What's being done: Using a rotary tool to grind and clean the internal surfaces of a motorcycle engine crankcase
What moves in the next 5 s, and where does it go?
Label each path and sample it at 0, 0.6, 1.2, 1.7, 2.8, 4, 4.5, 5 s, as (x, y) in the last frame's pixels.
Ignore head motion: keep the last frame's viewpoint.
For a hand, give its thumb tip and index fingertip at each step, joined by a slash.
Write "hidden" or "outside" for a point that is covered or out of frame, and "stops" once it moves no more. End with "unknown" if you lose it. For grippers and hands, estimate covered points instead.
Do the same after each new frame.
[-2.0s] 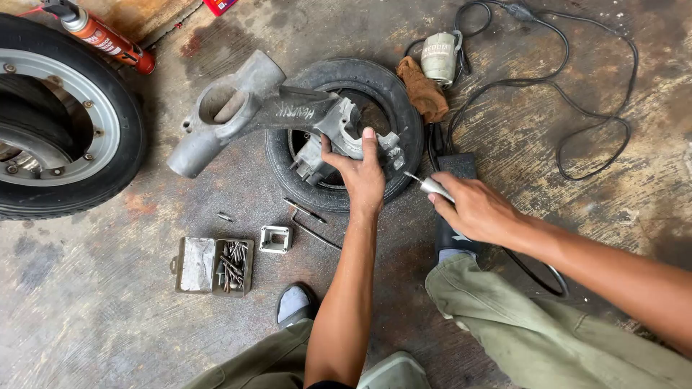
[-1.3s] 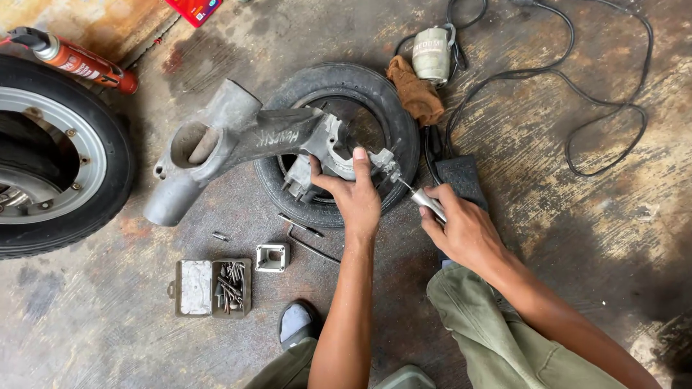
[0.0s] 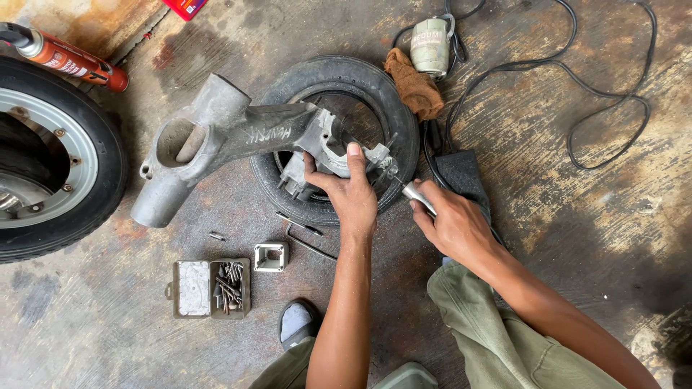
silver rotary tool handpiece: (419, 198) (419, 197) (419, 196) (422, 195) (416, 188) (415, 187) (434, 200) (425, 198)
right hand: (417, 205)/(416, 196) (418, 205)/(416, 197) (418, 203)/(415, 195) (420, 205)/(418, 194) (416, 197)/(414, 188) (421, 196)/(414, 183) (437, 211)/(433, 196) (428, 209)/(420, 191)

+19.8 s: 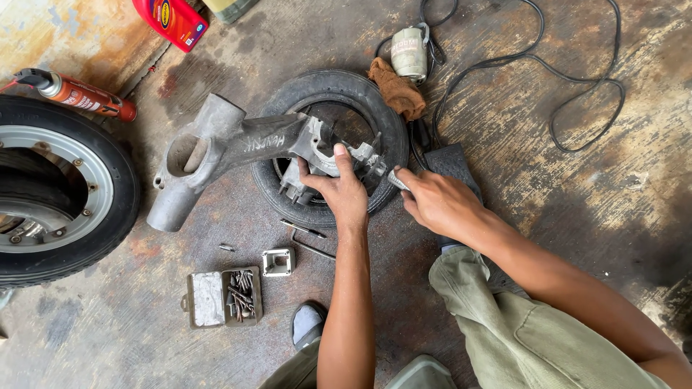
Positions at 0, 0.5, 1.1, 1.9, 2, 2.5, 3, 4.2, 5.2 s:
silver rotary tool handpiece: (402, 184) (406, 193) (406, 195) (404, 196) (404, 197) (402, 196) (402, 198) (401, 196) (418, 203)
right hand: (410, 193)/(402, 183) (408, 199)/(402, 189) (405, 203)/(400, 189) (404, 205)/(397, 190) (404, 205)/(397, 190) (403, 205)/(396, 190) (402, 207)/(396, 193) (401, 206)/(395, 191) (419, 214)/(411, 202)

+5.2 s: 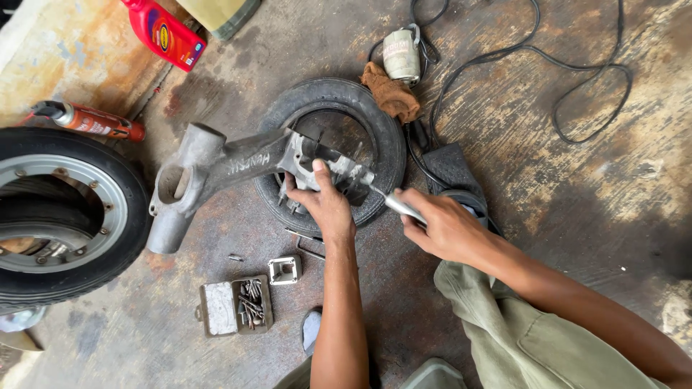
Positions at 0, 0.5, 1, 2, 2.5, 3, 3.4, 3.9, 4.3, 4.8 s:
grey metal engine crankcase: (266, 164) (282, 176) (278, 181) (267, 186) (270, 189) (270, 187) (268, 181) (268, 167) (267, 151) (263, 144)
silver rotary tool handpiece: (405, 209) (427, 213) (393, 222) (390, 215) (390, 218) (391, 218) (388, 210) (389, 204) (395, 197) (399, 192)
left hand: (320, 159)/(288, 172) (270, 185)/(278, 179) (262, 203)/(283, 189) (272, 204)/(271, 193) (280, 205)/(274, 198) (281, 204)/(276, 196) (279, 188)/(271, 187) (279, 166)/(274, 172) (291, 147)/(280, 161) (293, 136)/(279, 155)
right hand: (407, 219)/(399, 207) (430, 226)/(420, 200) (397, 230)/(383, 212) (391, 222)/(382, 204) (392, 224)/(384, 210) (394, 226)/(386, 208) (390, 216)/(384, 199) (391, 211)/(384, 193) (397, 206)/(391, 186) (400, 203)/(394, 181)

